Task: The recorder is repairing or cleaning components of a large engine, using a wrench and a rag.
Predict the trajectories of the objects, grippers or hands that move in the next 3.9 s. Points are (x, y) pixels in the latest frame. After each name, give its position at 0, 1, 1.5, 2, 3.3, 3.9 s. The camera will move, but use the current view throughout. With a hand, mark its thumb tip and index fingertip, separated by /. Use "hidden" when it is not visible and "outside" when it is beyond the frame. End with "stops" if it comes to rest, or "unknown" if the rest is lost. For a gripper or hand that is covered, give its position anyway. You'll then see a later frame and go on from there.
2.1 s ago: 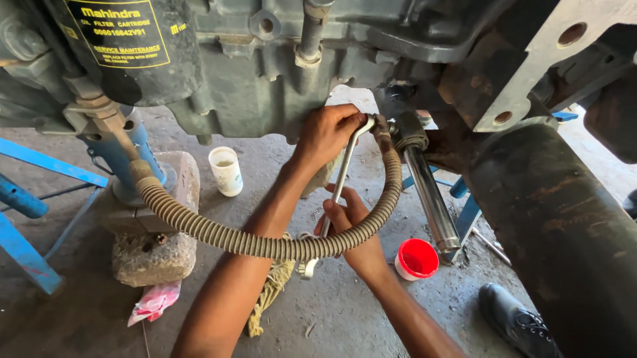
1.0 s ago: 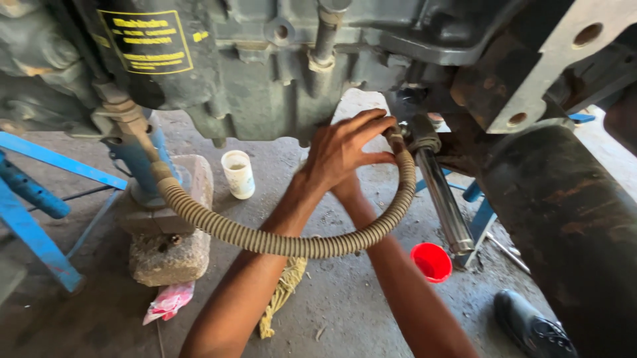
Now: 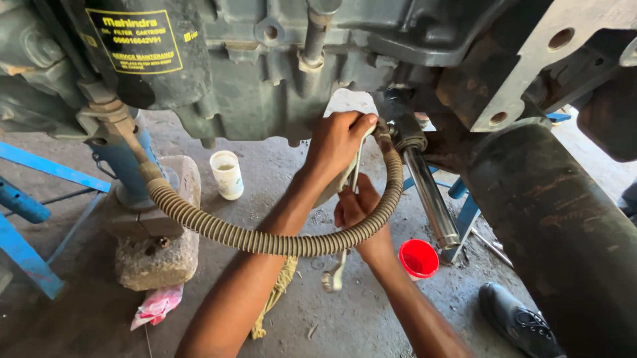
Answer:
silver double-ended ring spanner: (352, 197) (356, 199) (343, 185) (332, 172) (335, 182) (345, 194)
small grey-beige rag: (332, 187) (334, 184) (328, 178) (321, 172) (335, 175) (329, 178)
left hand: (375, 117)/(369, 126) (373, 111)/(371, 121) (391, 169)/(387, 114) (363, 129)/(363, 118) (377, 128)/(369, 125) (366, 115)/(360, 122)
right hand: (345, 189)/(340, 190) (351, 178)/(345, 167) (310, 176)/(309, 180) (319, 166)/(331, 150) (325, 179)/(324, 167) (334, 181)/(340, 182)

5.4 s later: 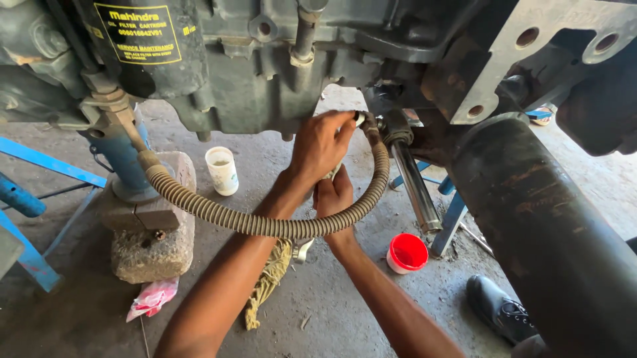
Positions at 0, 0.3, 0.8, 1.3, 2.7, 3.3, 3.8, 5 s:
silver double-ended ring spanner: (329, 185) (331, 187) hidden hidden (339, 185) (333, 182) (337, 180) (350, 197)
left hand: (354, 121)/(352, 115) (366, 153)/(361, 117) (379, 163)/(374, 118) (380, 160)/(373, 104) (366, 116)/(357, 131) (364, 123)/(351, 134) (363, 121)/(353, 134) (371, 124)/(366, 148)
right hand: (322, 175)/(318, 169) (322, 173)/(323, 166) (310, 171)/(314, 162) (301, 170)/(312, 156) (328, 169)/(341, 158) (316, 170)/(331, 153) (327, 199)/(339, 178) (335, 208)/(338, 207)

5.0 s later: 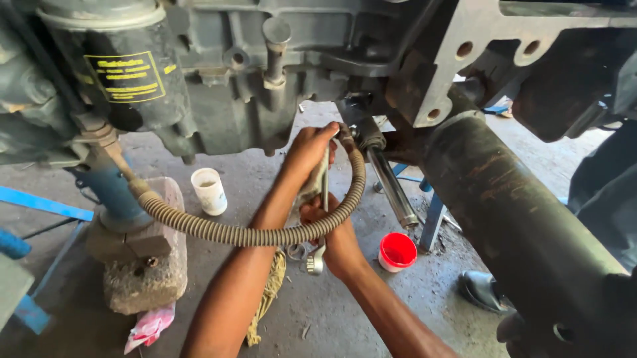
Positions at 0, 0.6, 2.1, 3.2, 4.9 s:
silver double-ended ring spanner: (325, 197) (323, 192) (332, 260) (345, 288) (345, 288)
small grey-beige rag: (313, 183) (315, 188) (300, 178) (338, 204) (396, 300)
left hand: (337, 126)/(336, 149) (329, 138)/(321, 134) (291, 147)/(298, 149) (349, 179)/(353, 178) (430, 276)/(436, 281)
right hand: (310, 209)/(313, 207) (311, 204)/(306, 190) (328, 271)/(333, 270) (393, 294)/(386, 296) unknown

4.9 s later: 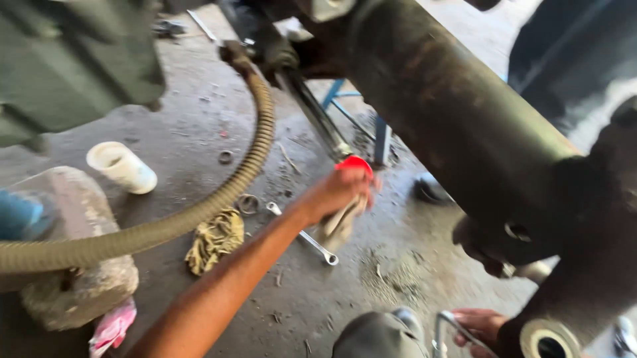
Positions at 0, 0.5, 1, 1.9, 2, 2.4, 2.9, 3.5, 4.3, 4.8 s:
small grey-beige rag: (340, 221) (290, 232) (205, 157) (197, 121) (202, 123) (209, 114) (201, 130) (215, 123) (215, 148) hidden
long L-shaped socket wrench: hidden (303, 214) (269, 189) (220, 198) (220, 196) (222, 189) (215, 160) (229, 165) (235, 189) (236, 208)
left hand: (370, 189)/(376, 191) (308, 190)/(306, 200) (211, 114)/(216, 103) (178, 60)/(196, 63) (170, 55)/(197, 62) (165, 55)/(194, 62) (190, 77)/(196, 86) (205, 79)/(206, 80) (206, 96)/(201, 91) (211, 104)/(204, 102)

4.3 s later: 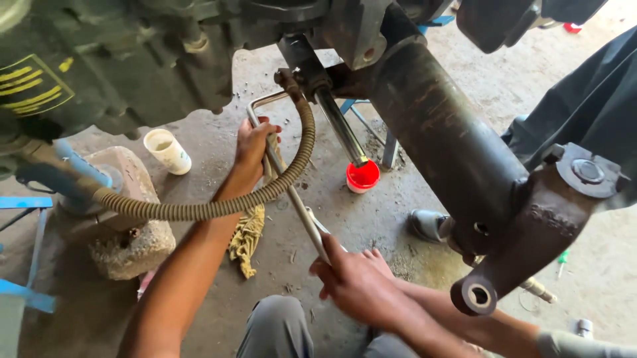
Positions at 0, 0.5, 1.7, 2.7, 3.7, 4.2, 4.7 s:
small grey-beige rag: (274, 164) hidden hidden hidden (268, 149) (264, 147) (233, 118)
long L-shaped socket wrench: (295, 199) (290, 213) (281, 177) (285, 193) (300, 188) (294, 196) (287, 183)
left hand: (271, 124)/(266, 119) (270, 129)/(265, 126) (265, 123)/(262, 122) (245, 104)/(252, 109) (265, 96)/(268, 107) (270, 94)/(272, 106) (300, 100)/(281, 112)
right hand: (317, 269)/(315, 258) (319, 280)/(327, 265) (307, 243)/(314, 251) (314, 266)/(320, 265) (338, 283)/(324, 261) (322, 272)/(327, 270) (305, 240)/(300, 241)

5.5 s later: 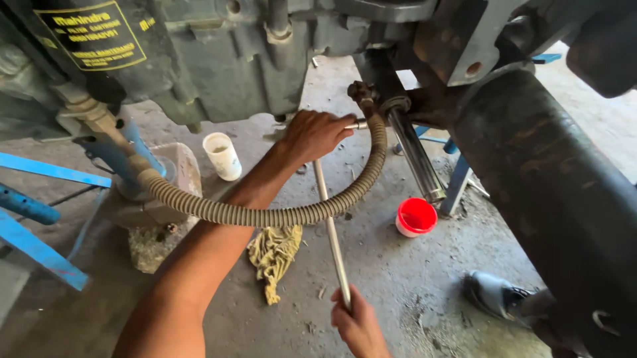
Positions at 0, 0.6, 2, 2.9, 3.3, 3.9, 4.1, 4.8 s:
small grey-beige rag: (278, 132) hidden (336, 279) outside hidden hidden hidden (335, 316)
long L-shaped socket wrench: (327, 214) (336, 235) (339, 265) (352, 259) (350, 269) (348, 255) (332, 228) (331, 220)
left hand: (350, 132)/(350, 118) (361, 131)/(351, 125) (330, 212)/(319, 207) (375, 312)/(362, 308) outside/(375, 347) (368, 328)/(354, 321) (355, 296)/(341, 283) (340, 207)/(326, 190)
right hand: (339, 307)/(336, 298) outside/(351, 317) outside outside outside (356, 354)/(352, 339) (345, 322)/(340, 316) (333, 292)/(337, 283)

